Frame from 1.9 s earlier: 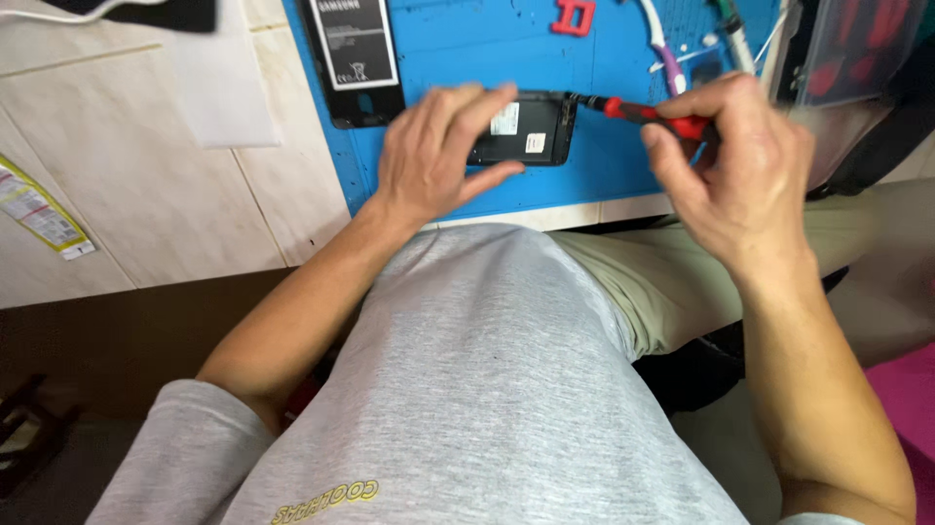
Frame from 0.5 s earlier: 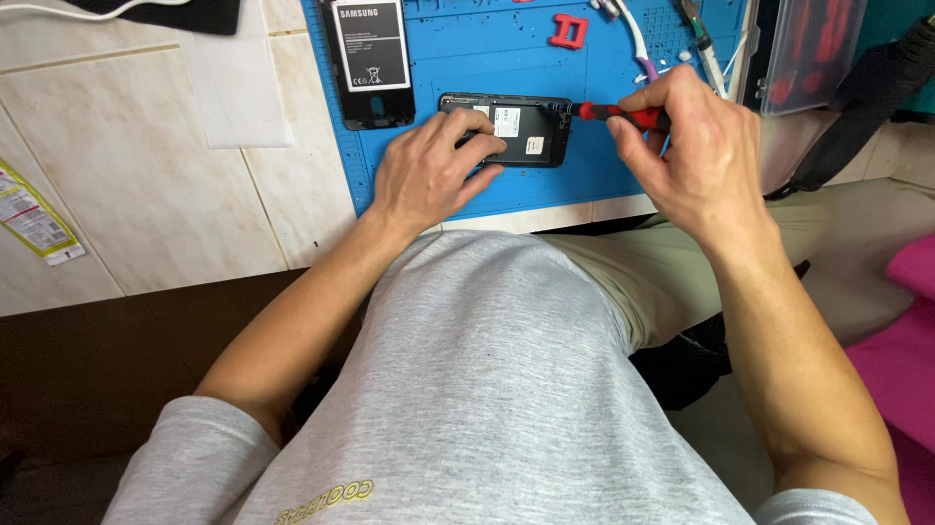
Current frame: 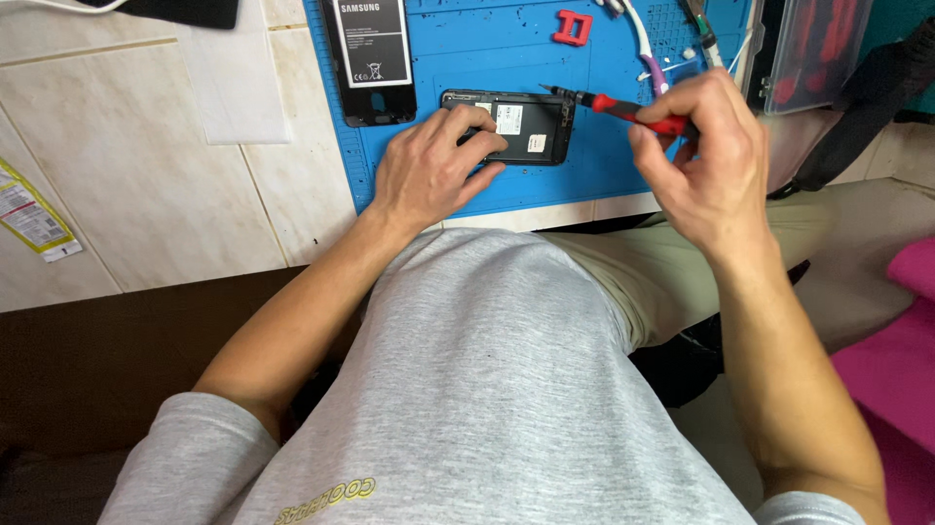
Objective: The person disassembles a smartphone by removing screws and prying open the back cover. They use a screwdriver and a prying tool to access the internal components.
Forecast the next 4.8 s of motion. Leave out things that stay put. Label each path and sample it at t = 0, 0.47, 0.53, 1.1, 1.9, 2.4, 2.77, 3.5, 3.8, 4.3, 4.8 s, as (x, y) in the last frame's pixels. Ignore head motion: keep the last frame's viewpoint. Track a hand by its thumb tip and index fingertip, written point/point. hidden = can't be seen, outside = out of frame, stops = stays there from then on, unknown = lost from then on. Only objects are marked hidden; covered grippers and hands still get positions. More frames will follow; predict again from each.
red and black precision screwdriver: (619, 108) (622, 141) (625, 140) (594, 150) (587, 151) (585, 150) (585, 149) (582, 151) stops
left hand: (501, 158)/(496, 145) (496, 157)/(492, 148) (496, 157)/(492, 147) (496, 156)/(492, 147) (498, 155)/(492, 147) (499, 155)/(491, 148) (500, 156)/(492, 148) (501, 155)/(495, 143) (501, 156)/(496, 143) (502, 155)/(496, 142) (516, 133)/(522, 108)
right hand: (642, 125)/(653, 119) (643, 148)/(656, 146) (642, 151)/(655, 149) (591, 167)/(603, 143) (582, 163)/(595, 143) (581, 163)/(594, 142) (581, 162)/(593, 141) (583, 160)/(591, 147) stops

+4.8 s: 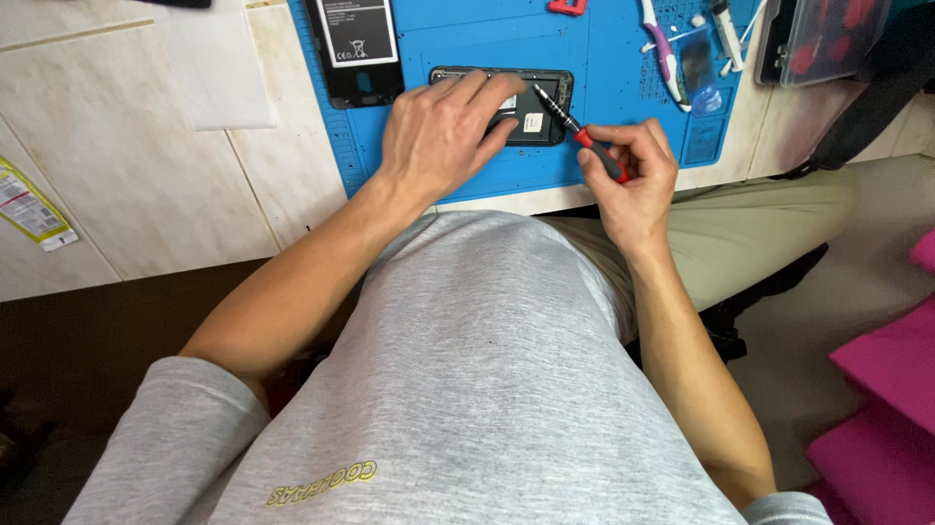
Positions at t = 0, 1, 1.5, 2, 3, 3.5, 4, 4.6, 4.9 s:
red and black precision screwdriver: (583, 139) (620, 92) (609, 90) (608, 92) (605, 93) (587, 86) (593, 80) (595, 81) (583, 91)
left hand: (511, 115)/(516, 88) (516, 114)/(527, 85) (518, 111)/(528, 84) (518, 111)/(528, 84) (517, 111)/(528, 85) (516, 114)/(524, 87) (515, 114)/(526, 89) (530, 151)/(519, 104) (531, 150)/(517, 103)
right hand: (585, 148)/(591, 133) (644, 99)/(663, 95) (633, 98)/(654, 96) (633, 99)/(652, 97) (630, 105)/(646, 99) (586, 97)/(654, 84) (576, 94)/(658, 62) (578, 84)/(662, 79) (569, 98)/(628, 86)

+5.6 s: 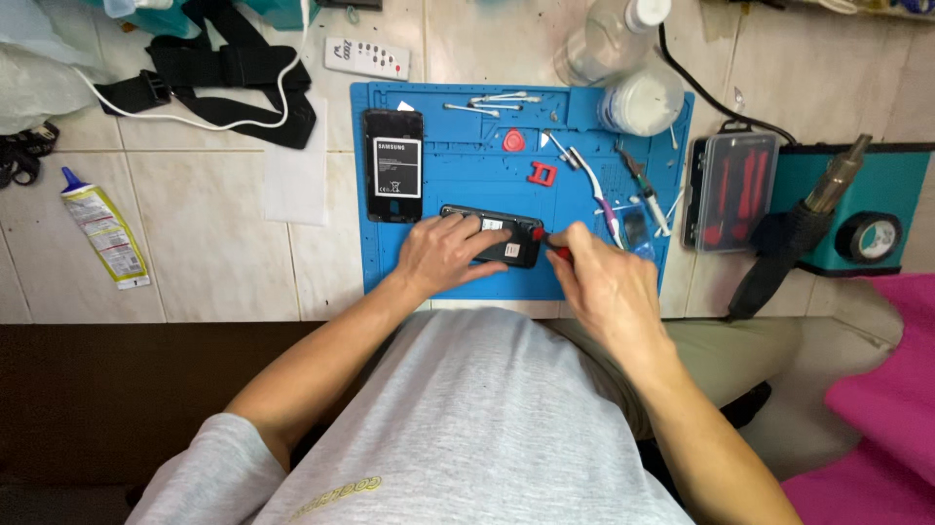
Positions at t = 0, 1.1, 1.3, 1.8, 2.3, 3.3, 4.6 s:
red and black precision screwdriver: (552, 244) (555, 228) (550, 230) (547, 230) (551, 226) (529, 234) (546, 228)
right hand: (555, 264)/(555, 245) (550, 231)/(584, 227) (553, 243)/(563, 230) (550, 243)/(576, 234) (552, 236)/(586, 232) (543, 249)/(548, 240) (536, 229)/(583, 234)

